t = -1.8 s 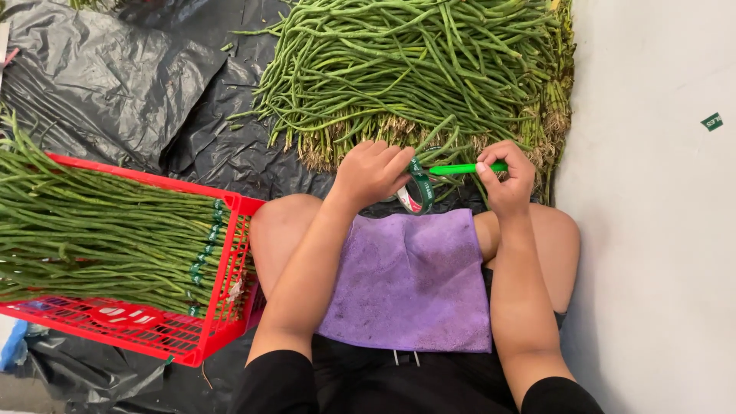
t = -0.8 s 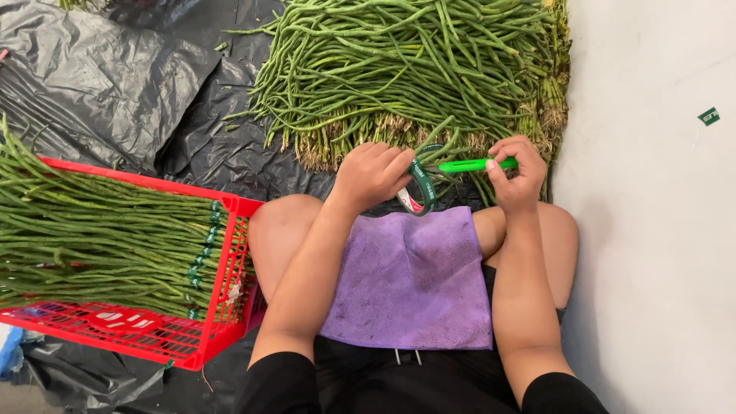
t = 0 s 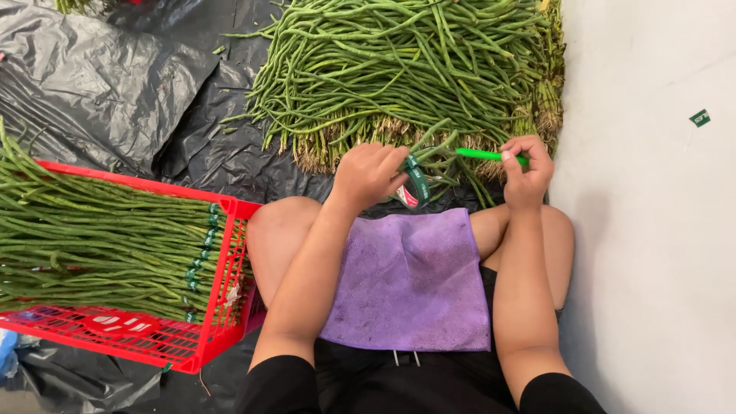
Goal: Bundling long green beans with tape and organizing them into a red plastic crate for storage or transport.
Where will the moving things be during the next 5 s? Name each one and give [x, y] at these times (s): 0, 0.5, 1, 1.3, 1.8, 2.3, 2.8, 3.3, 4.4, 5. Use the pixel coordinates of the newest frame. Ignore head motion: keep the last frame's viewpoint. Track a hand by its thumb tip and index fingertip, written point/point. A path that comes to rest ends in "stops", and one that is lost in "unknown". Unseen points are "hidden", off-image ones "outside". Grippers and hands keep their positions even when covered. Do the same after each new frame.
green utility knife: [489, 155] [437, 181] [428, 209] stops
green printed tape roll: [412, 187] [390, 163] [410, 179] [427, 194] [434, 200] [435, 203] [433, 201] [430, 210] stops
bundle of long green beans: [423, 153] [384, 130] [413, 148] [434, 163] [437, 168] [437, 171] [436, 172] [434, 178] stops
left hand: [409, 163]/[405, 150] [373, 143]/[365, 127] [401, 161]/[396, 144] [424, 179]/[418, 160] [432, 187]/[425, 165] [434, 188]/[424, 169] [430, 190]/[419, 173] [427, 196]/[416, 178] stops
right hand: [505, 150]/[509, 160] [453, 179]/[454, 180] [446, 166]/[448, 165] [436, 173]/[448, 154] [435, 174]/[433, 170] [441, 173]/[439, 171] [438, 173]/[437, 173] [438, 168]/[428, 173] [434, 183]/[432, 181] [435, 177]/[429, 179]

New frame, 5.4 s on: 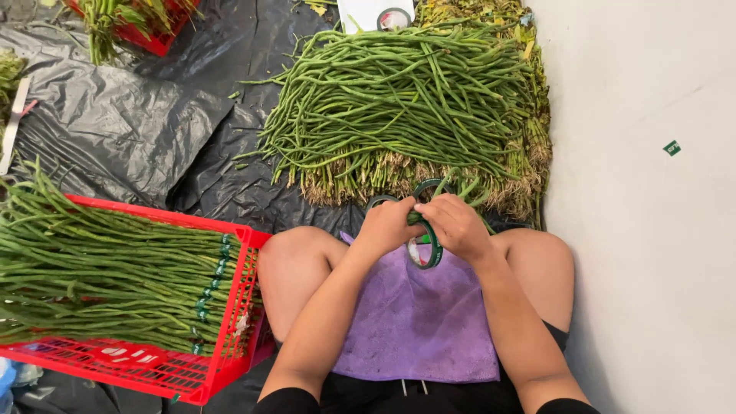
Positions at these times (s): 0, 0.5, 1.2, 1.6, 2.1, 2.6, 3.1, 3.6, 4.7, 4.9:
green printed tape roll: [423, 246] [417, 244] [409, 236] [402, 235] [403, 245] [398, 235] [392, 221] [393, 226] [407, 211] [412, 209]
bundle of long green beans: [423, 212] [418, 209] [408, 208] [404, 207] [397, 214] [406, 197] [399, 191] [404, 187] [412, 181] [410, 181]
left hand: [424, 228]/[409, 216] [419, 223]/[406, 215] [416, 219]/[400, 209] [408, 218]/[390, 208] [402, 225]/[394, 214] [401, 214]/[392, 203] [393, 203]/[381, 193] [397, 200]/[385, 197] [396, 196]/[385, 187] [403, 204]/[387, 192]
right hand: [423, 210]/[414, 206] [421, 210]/[409, 201] [410, 204]/[404, 197] [403, 201]/[407, 196] [403, 204]/[396, 210] [397, 215]/[396, 218] [395, 197]/[390, 180] [377, 230]/[387, 191] [397, 221]/[412, 191] [418, 209]/[419, 191]

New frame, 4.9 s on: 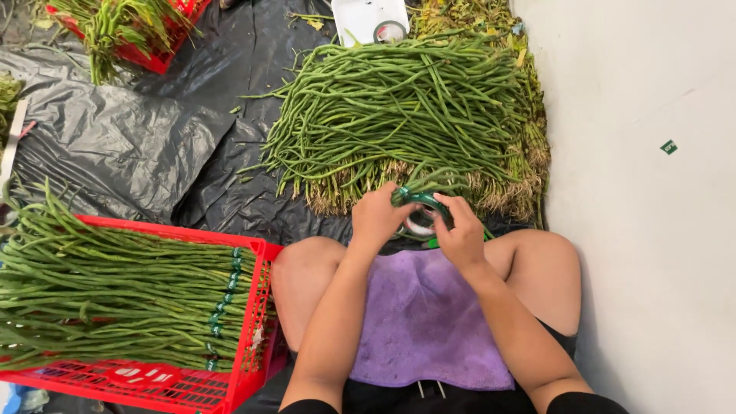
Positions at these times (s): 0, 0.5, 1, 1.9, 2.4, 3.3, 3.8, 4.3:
green printed tape roll: [427, 215] [408, 239] stops
bundle of long green beans: [421, 187] [428, 195] [448, 220] [469, 170] [443, 173] [396, 188] [386, 172] [387, 145]
left hand: [416, 210]/[399, 199] [404, 196]/[413, 199] [427, 238]/[436, 234] [460, 236]/[440, 255] [449, 220]/[448, 238] [412, 185]/[418, 202] [400, 164]/[410, 179] [391, 127]/[398, 144]
right hand: [432, 214]/[432, 197] [407, 229]/[409, 207] [444, 217]/[452, 192] [465, 135]/[472, 126] [436, 122]/[440, 113] [413, 180]/[410, 171] [413, 216]/[427, 180] [431, 221]/[437, 239]

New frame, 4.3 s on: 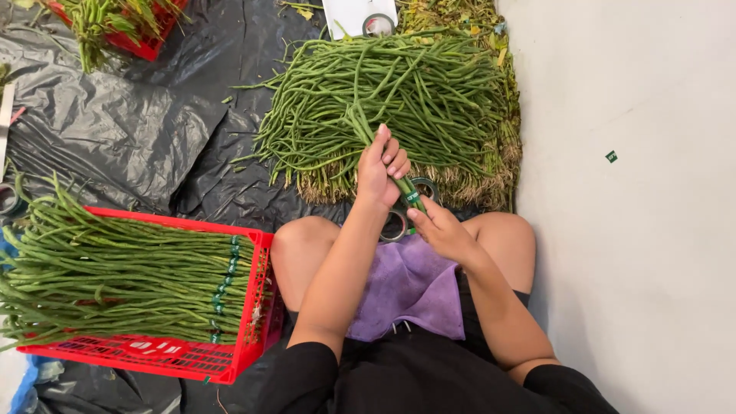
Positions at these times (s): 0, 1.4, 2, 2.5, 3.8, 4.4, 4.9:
bundle of long green beans: [374, 144] [364, 172] [388, 166] [421, 182] [441, 193] [441, 221] [464, 198]
purple cloth: [408, 290] [413, 282] [415, 236] [394, 260] [403, 252] [428, 246] [481, 193]
left hand: [377, 127]/[383, 143] [379, 181]/[387, 186] [395, 195]/[410, 185] [424, 216]/[423, 201] [445, 256]/[430, 202] [426, 264]/[425, 215] [397, 249]/[407, 227]
right hand: [411, 210]/[416, 225] [431, 238]/[436, 240] [448, 219]/[428, 210] [430, 224]/[424, 212] [454, 197]/[433, 200] [474, 194]/[457, 191] [527, 161]/[515, 153]

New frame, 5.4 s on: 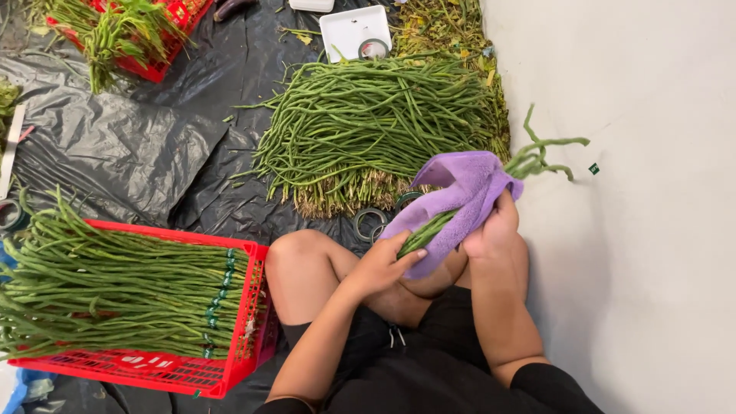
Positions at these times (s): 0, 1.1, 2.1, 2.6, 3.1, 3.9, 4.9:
bundle of long green beans: [454, 214] [457, 206] [454, 209] [446, 204] [367, 147] [392, 170] [318, 149]
purple cloth: [460, 201] [481, 197] [450, 210] [498, 204] [521, 175] [410, 180] [391, 189]
left hand: [426, 255]/[412, 256] [397, 198]/[385, 209] [391, 223]/[384, 224] [381, 227]/[373, 226] [337, 191]/[340, 203] [408, 203]/[393, 184] [323, 171]/[324, 171]
right hand: [500, 180]/[489, 171] [518, 198]/[513, 182] [472, 200]/[479, 199] [551, 190]/[564, 178] [575, 171]/[579, 145] [409, 184]/[411, 175] [462, 181]/[458, 182]

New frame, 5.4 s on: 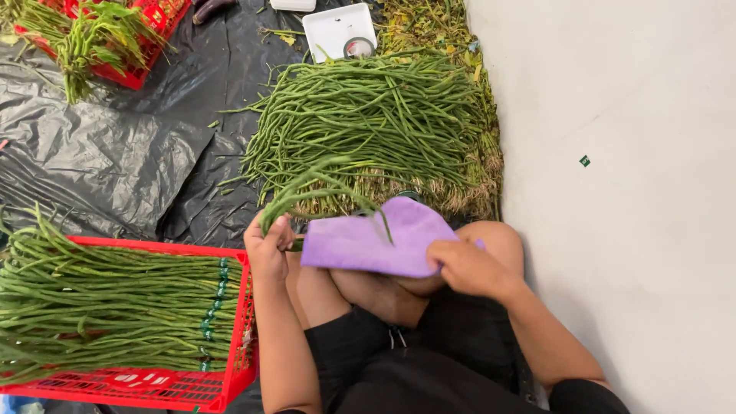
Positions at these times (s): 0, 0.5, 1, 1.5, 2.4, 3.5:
bundle of long green beans: [282, 201] [239, 203] [257, 198] [245, 192] [255, 203] [152, 280]
purple cloth: [385, 239] [401, 260] [403, 262] [399, 289] [383, 298] [383, 298]
left hand: [282, 216]/[284, 216] [250, 205]/[251, 199] [266, 206]/[270, 202] [253, 184]/[257, 179] [253, 196]/[265, 198] [103, 247]/[100, 237]
right hand: [447, 266]/[442, 270] [355, 303]/[359, 276] [348, 291]/[355, 282] [347, 366]/[341, 355] [347, 248]/[368, 199] [307, 330]/[323, 332]

